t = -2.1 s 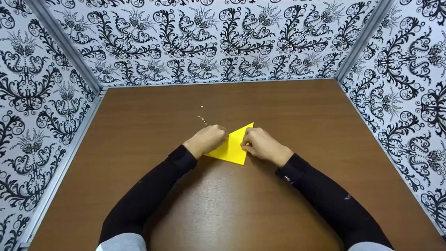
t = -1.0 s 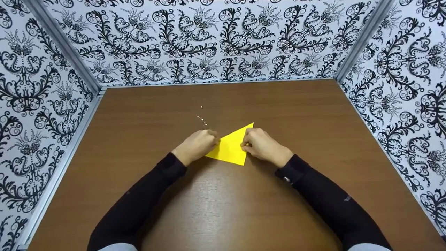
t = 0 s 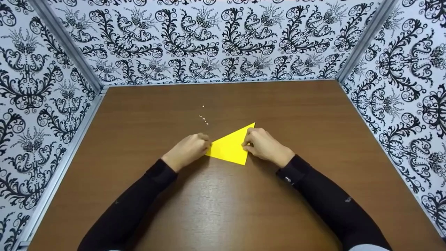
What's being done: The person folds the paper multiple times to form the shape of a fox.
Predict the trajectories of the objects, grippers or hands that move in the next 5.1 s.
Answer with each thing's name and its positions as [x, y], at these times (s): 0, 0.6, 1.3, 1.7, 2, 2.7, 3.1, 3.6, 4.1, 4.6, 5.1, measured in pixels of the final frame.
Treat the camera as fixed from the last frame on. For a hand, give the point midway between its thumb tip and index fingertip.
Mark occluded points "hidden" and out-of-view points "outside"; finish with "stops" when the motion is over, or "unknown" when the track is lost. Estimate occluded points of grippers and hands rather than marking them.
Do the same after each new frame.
left hand: [209, 150] [202, 153] [188, 159] [187, 159] [187, 158] [200, 148] [211, 144] [223, 144] stops

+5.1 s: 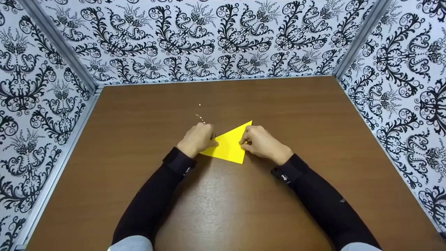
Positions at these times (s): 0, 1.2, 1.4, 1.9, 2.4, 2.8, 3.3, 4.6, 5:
yellow origami paper: [229, 144] [230, 145] [231, 145] [231, 144] [231, 141] [229, 133] [230, 120] [229, 126] [230, 128]
left hand: [217, 145] [217, 144] [217, 144] [217, 144] [218, 136] [220, 126] [223, 117] [231, 120] [232, 121]
right hand: [242, 147] [249, 128] [251, 127] [252, 128] [254, 124] [257, 117] [258, 113] [235, 118] [237, 120]

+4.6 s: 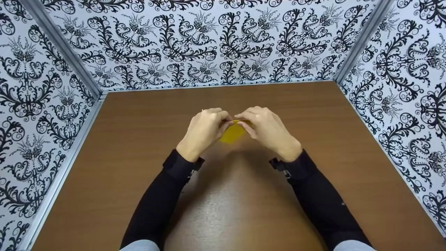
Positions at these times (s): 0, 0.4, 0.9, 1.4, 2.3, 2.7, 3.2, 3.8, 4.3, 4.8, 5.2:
yellow origami paper: [232, 131] [233, 133] [234, 134] [228, 128] [222, 123] [228, 126] [233, 130] [237, 130] [240, 125] [244, 122] [249, 120]
left hand: [233, 124] [234, 126] [234, 126] [227, 121] [218, 118] [225, 122] [233, 125] [232, 124] [217, 117] [209, 113] [203, 111]
right hand: [238, 122] [239, 125] [239, 127] [246, 123] [266, 108] [245, 116] [240, 124] [244, 124] [253, 118] [258, 116] [263, 113]

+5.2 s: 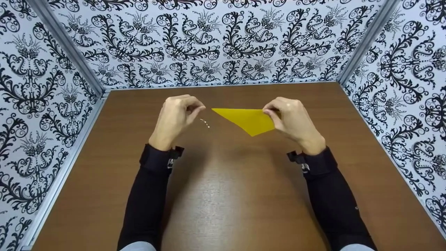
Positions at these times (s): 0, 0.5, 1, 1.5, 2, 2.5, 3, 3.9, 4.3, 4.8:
yellow origami paper: [251, 120] [248, 124] [243, 132] [239, 143] [235, 145] [233, 146] [233, 146] [234, 145] [232, 144] [231, 143]
left hand: [206, 110] [213, 108] [225, 119] [226, 132] [221, 135] [218, 139] [218, 138] [226, 148] stops
right hand: [266, 113] [262, 117] [255, 123] [248, 131] [250, 134] [246, 146] [245, 149] [245, 150] [240, 158] [238, 162]

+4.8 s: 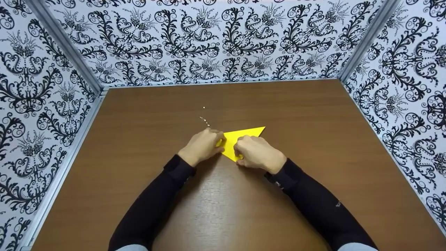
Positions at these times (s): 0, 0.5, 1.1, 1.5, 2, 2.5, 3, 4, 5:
right hand: [238, 161] [239, 160] [240, 155] [236, 149] [236, 153] [236, 146] [234, 138] [233, 135] [233, 133]

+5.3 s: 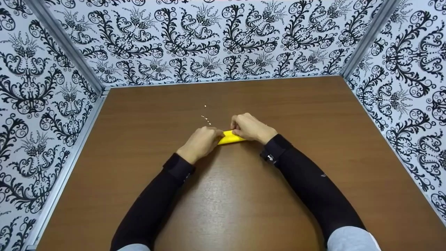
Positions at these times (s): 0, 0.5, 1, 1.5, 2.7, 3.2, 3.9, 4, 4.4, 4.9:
left hand: [224, 140] [224, 140] [224, 140] [224, 139] [233, 143] [234, 145] [231, 147] [229, 147] [223, 149] [217, 149]

